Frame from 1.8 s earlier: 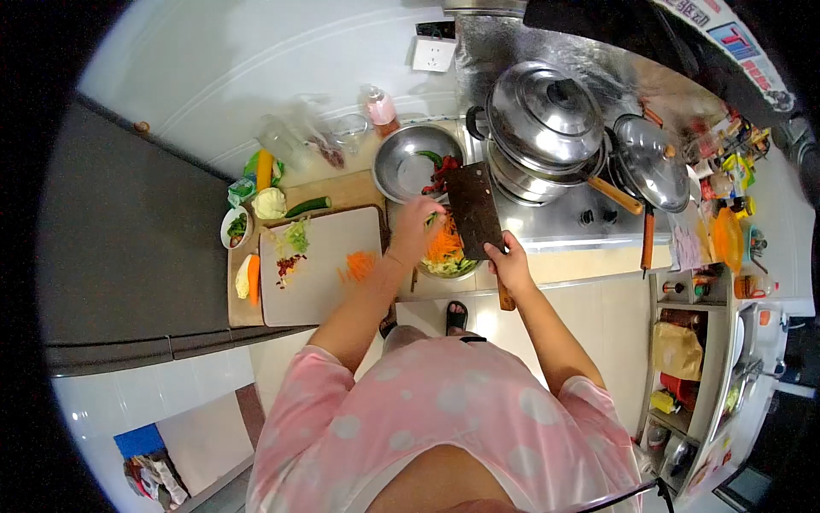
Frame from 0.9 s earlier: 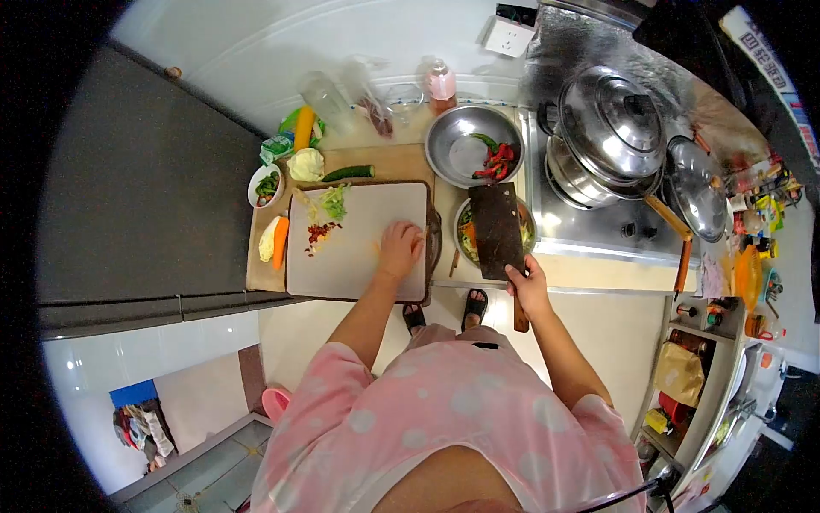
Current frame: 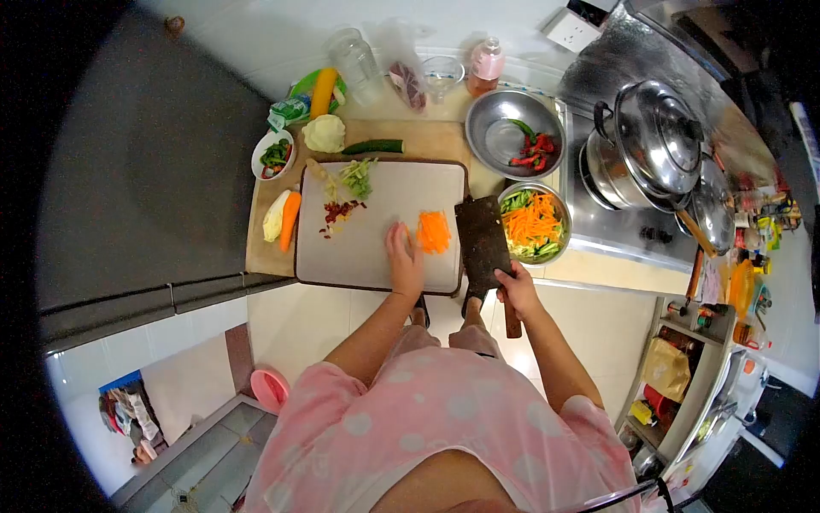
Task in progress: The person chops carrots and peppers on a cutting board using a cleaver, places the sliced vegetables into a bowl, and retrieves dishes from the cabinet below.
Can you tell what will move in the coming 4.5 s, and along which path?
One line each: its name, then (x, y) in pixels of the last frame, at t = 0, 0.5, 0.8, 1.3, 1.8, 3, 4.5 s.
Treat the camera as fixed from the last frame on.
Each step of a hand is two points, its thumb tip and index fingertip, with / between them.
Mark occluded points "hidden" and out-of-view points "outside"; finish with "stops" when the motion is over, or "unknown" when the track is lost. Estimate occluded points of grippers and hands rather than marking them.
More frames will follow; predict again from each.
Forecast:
cleaver with wooden handle: (486, 250) (445, 253) (487, 244) (579, 256) (594, 266) (599, 282) (422, 203)
small pile of carrot strips: (434, 231) (421, 228) (460, 217) (549, 203) (555, 215) (551, 225) hidden
left hand: (416, 244)/(401, 224) (427, 232)/(408, 216) (465, 221)/(450, 201) (550, 229)/(555, 214) (546, 225)/(553, 217) (535, 231)/(539, 224) (423, 193)/(424, 182)
right hand: (496, 271)/(497, 267) (455, 280)/(455, 275) (484, 275)/(485, 270) (558, 284)/(559, 282) (574, 294)/(575, 293) (577, 305)/(577, 307) (540, 158)/(538, 155)

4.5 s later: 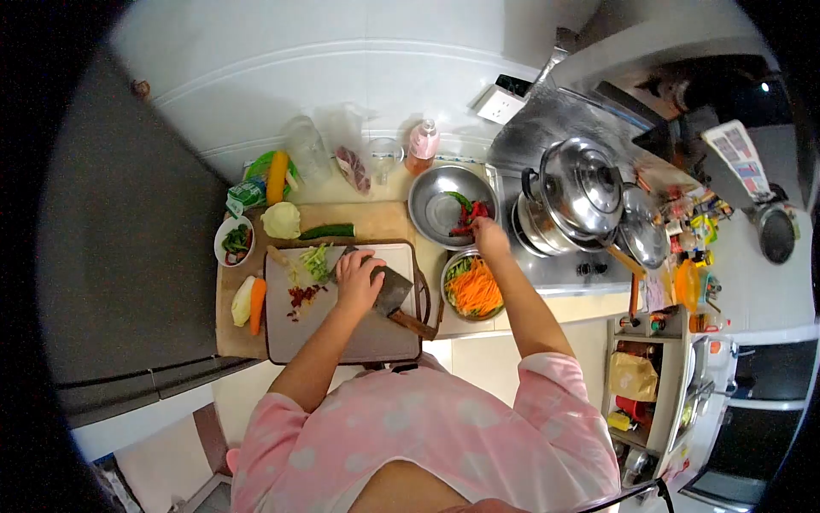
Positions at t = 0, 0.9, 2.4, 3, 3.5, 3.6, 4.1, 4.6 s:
cleaver with wooden handle: (388, 291) (388, 263) stops
bunch of green and red chili peppers: (464, 205) (410, 259) (378, 265) (393, 263) (376, 272) (374, 272) (371, 272) (358, 277)
left hand: (381, 275)/(381, 265) (422, 254)/(420, 222) (389, 258)/(385, 251) (403, 258)/(400, 250) (389, 263)/(384, 258) (388, 262)/(381, 259) (384, 265)/(376, 263) (371, 266)/(357, 266)
right hand: (477, 227)/(476, 224) (426, 250)/(418, 238) (452, 216)/(454, 210) (440, 233)/(439, 230) (452, 215)/(456, 213) (449, 210)/(453, 206) (453, 221)/(456, 218) (430, 190)/(434, 185)

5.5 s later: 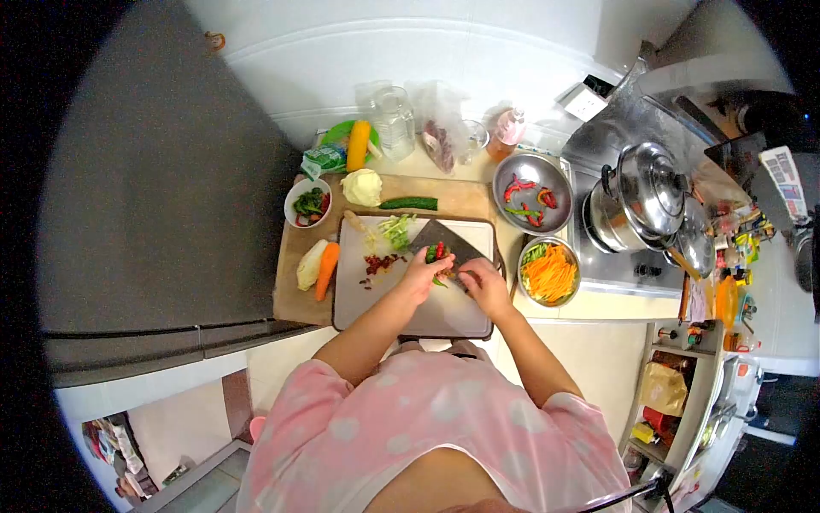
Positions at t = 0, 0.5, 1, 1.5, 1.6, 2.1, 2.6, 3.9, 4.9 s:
cleaver with wooden handle: (455, 248) (449, 262) (491, 307) (486, 296) (486, 296) (480, 293) (475, 289) (458, 276) (454, 275)
bunch of green and red chili peppers: (437, 254) (404, 270) (451, 282) (453, 277) (455, 281) stops
left hand: (449, 256)/(445, 252) (411, 277)/(407, 265) (450, 287)/(456, 275) (448, 289)/(455, 268) (451, 292)/(453, 272) (454, 294)/(450, 278) (457, 296)/(456, 284) (454, 291)/(455, 286) (451, 294)/(452, 288)
right hand: (463, 277)/(465, 271) (472, 300)/(476, 277) (492, 354)/(500, 340) (492, 342)/(497, 326) (493, 341)/(498, 325) (490, 335)/(495, 318) (489, 328)/(493, 315) (479, 316)/(480, 306) (478, 311)/(478, 300)

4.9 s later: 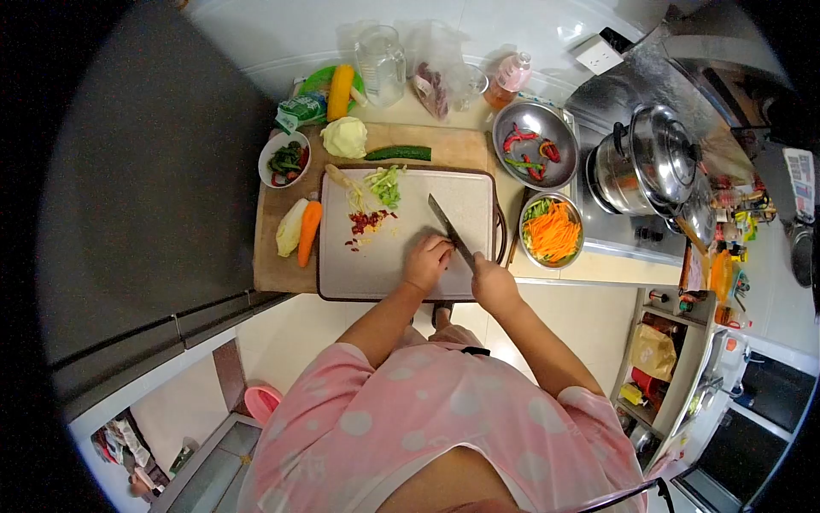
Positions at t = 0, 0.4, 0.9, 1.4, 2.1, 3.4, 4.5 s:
cleaver with wooden handle: (454, 235) (448, 225) (451, 232) (452, 224) (443, 226) (448, 235) (437, 226)
right hand: (479, 274)/(478, 261) (469, 263)/(473, 251) (476, 268)/(477, 259) (474, 263)/(476, 250) (465, 265)/(467, 250) (476, 271)/(474, 259) (461, 262)/(462, 249)

